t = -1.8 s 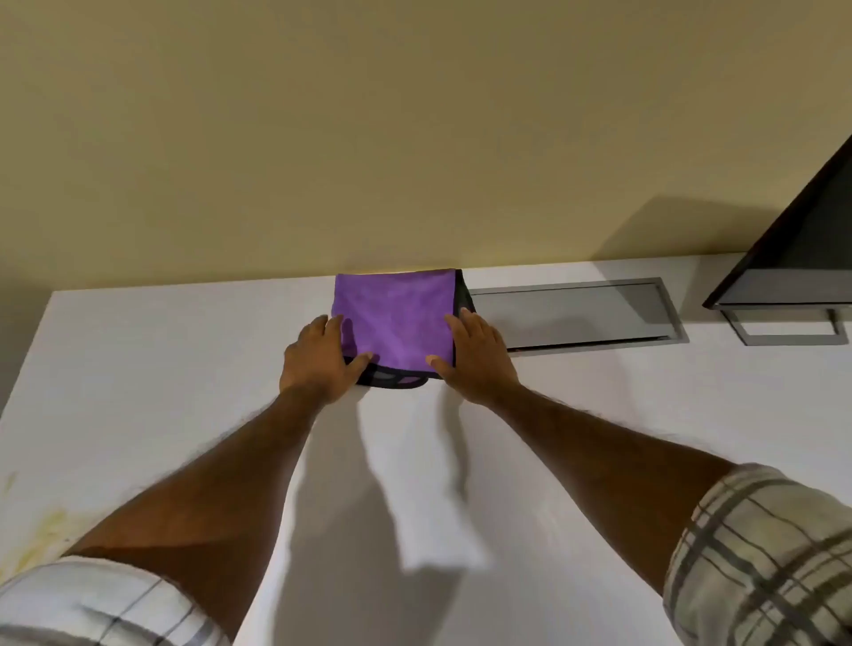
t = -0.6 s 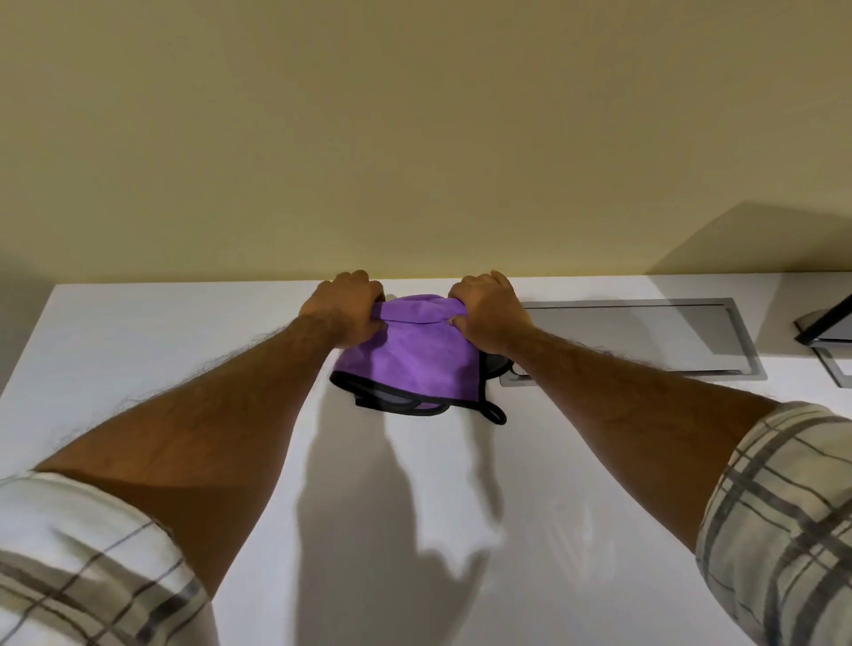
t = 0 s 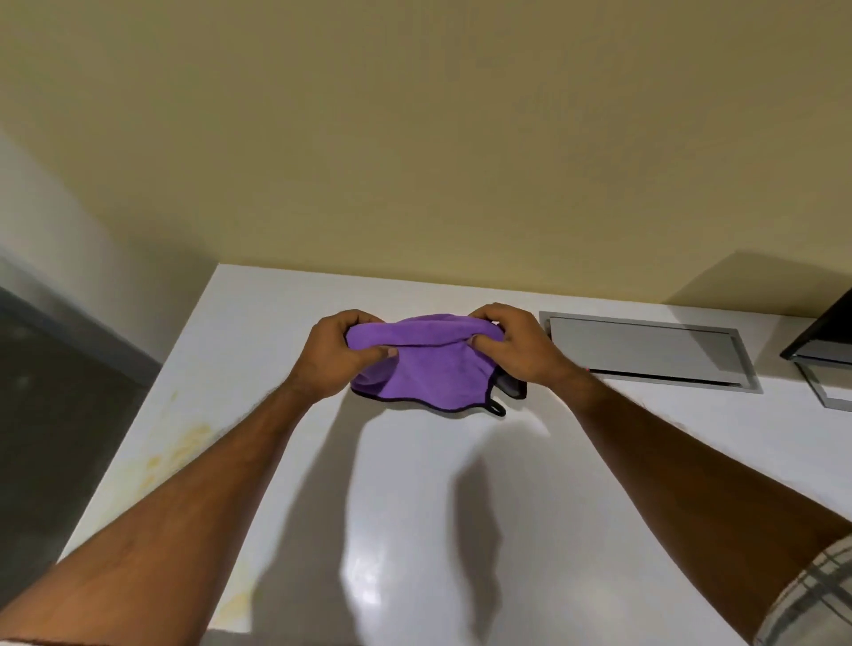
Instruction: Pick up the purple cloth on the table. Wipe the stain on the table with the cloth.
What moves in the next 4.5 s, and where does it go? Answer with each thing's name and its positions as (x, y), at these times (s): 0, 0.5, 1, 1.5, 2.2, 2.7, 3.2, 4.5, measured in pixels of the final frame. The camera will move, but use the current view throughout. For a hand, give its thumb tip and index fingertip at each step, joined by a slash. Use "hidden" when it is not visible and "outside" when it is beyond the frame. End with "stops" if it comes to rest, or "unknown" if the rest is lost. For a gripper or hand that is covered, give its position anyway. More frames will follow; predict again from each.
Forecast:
purple cloth with black trim: (429, 362) (288, 538) (223, 596) (247, 555) (254, 518) (237, 533) (240, 555) (174, 574)
left hand: (392, 351)/(382, 334) (210, 529)/(206, 525) (162, 619)/(161, 592) (139, 635)/(124, 591) outside outside outside outside
right hand: (474, 338)/(467, 328) (321, 471)/(305, 467) (241, 527)/(250, 513) (182, 606)/(224, 518) (229, 526)/(218, 489) (182, 578)/(202, 511) (183, 593)/(214, 522) (165, 642)/(136, 576)

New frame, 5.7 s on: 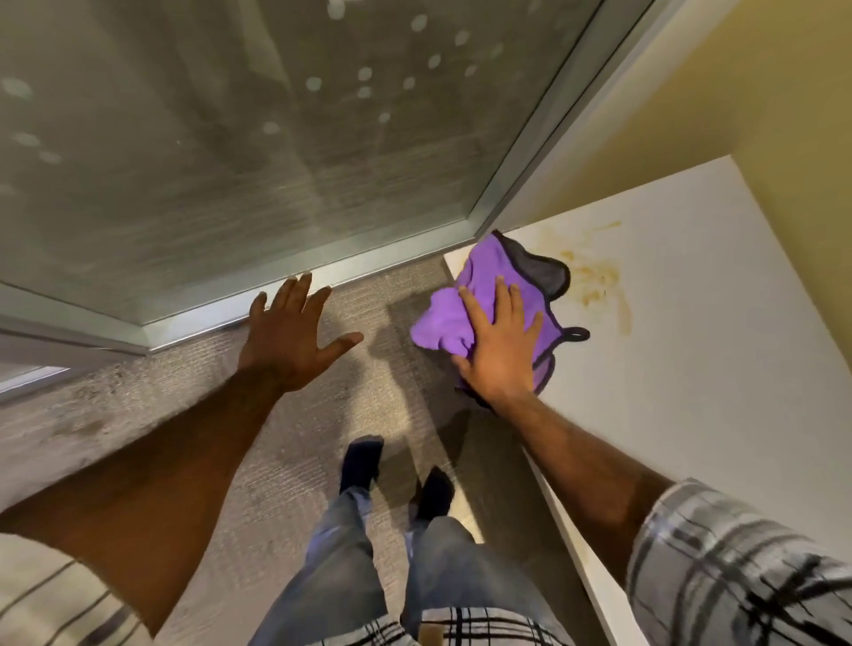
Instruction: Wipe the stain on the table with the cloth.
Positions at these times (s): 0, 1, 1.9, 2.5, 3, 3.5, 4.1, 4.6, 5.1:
purple cloth with black trim: (494, 314) (495, 285) (499, 278) (506, 276) (532, 297) (547, 335) (596, 356) (598, 314) (627, 255)
left hand: (355, 331)/(323, 286) (349, 322)/(315, 277) (356, 343)/(320, 291) (361, 339)/(324, 292) (387, 327)/(355, 285) (411, 332)/(383, 293) (429, 334)/(403, 291) (430, 337)/(407, 298) (417, 335)/(393, 309)
right hand: (449, 356)/(469, 297) (437, 304)/(478, 248) (463, 295)/(491, 242) (470, 277)/(506, 239) (502, 305)/(536, 269) (524, 362)/(546, 318) (566, 364)/(603, 348) (582, 317)/(613, 288) (599, 238)/(650, 220)

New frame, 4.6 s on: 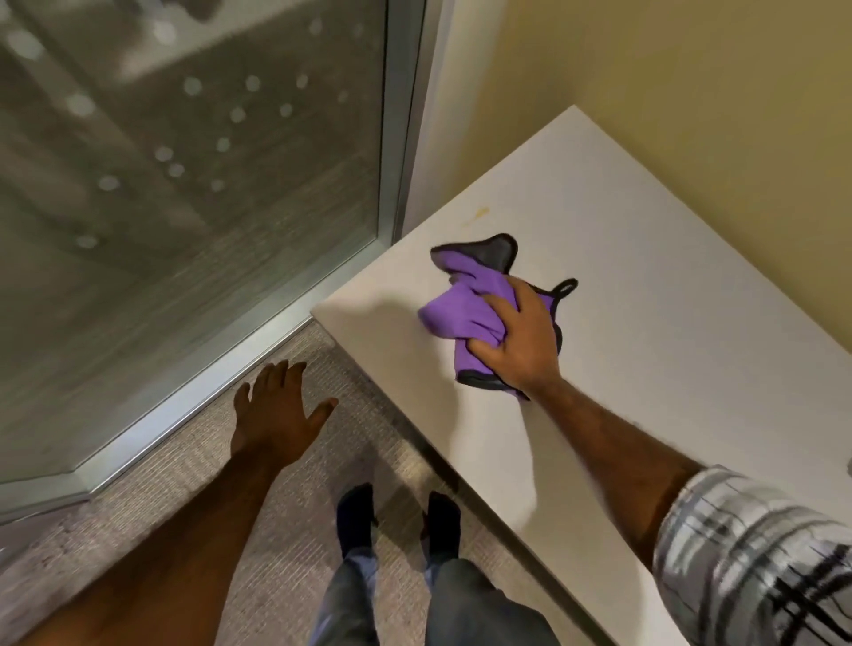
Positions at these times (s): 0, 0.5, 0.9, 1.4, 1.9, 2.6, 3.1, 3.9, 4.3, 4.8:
purple cloth with black trim: (489, 312) (503, 238) (406, 248) (386, 267) (420, 234) (372, 375) (455, 444) (500, 493) (458, 449) (460, 436)
left hand: (332, 395)/(299, 361) (320, 398)/(292, 376) (326, 412)/(303, 397) (301, 451)/(280, 431) (273, 460)/(245, 426) (262, 450)/(223, 397) (274, 439)/(232, 377) (332, 420)/(305, 340) (353, 423)/(323, 362) (487, 409)/(459, 364)
right hand: (473, 322)/(495, 279) (467, 233)/(514, 196) (369, 256)/(385, 221) (362, 276)/(371, 236) (377, 236)/(416, 223) (372, 435)/(346, 391) (419, 496)/(428, 439) (477, 544)/(484, 478) (430, 468)/(454, 416) (460, 413)/(497, 392)

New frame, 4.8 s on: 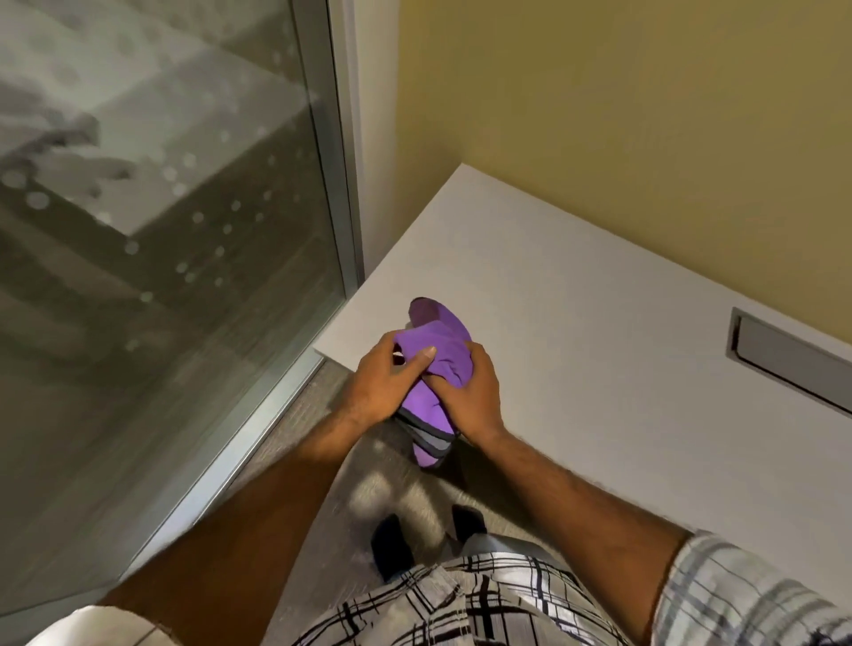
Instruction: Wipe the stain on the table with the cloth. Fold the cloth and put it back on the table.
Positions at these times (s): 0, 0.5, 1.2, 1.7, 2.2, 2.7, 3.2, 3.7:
purple cloth with black trim: (431, 377) (505, 340) (526, 323) (582, 339) (649, 345) (693, 324) (668, 299) (662, 297)
left hand: (437, 347)/(419, 336) (520, 309)/(514, 295) (543, 263)/(543, 251) (574, 249)/(556, 254) (654, 258)/(627, 278) (669, 277)/(660, 260) (650, 261)/(637, 249) (649, 303)/(639, 276)
right hand: (427, 363)/(448, 348) (480, 364)/(532, 338) (552, 345)/(558, 344) (641, 340)/(650, 327) (729, 348)/(738, 341) (758, 320)/(763, 318) (719, 290)/(724, 285) (656, 309)/(672, 289)

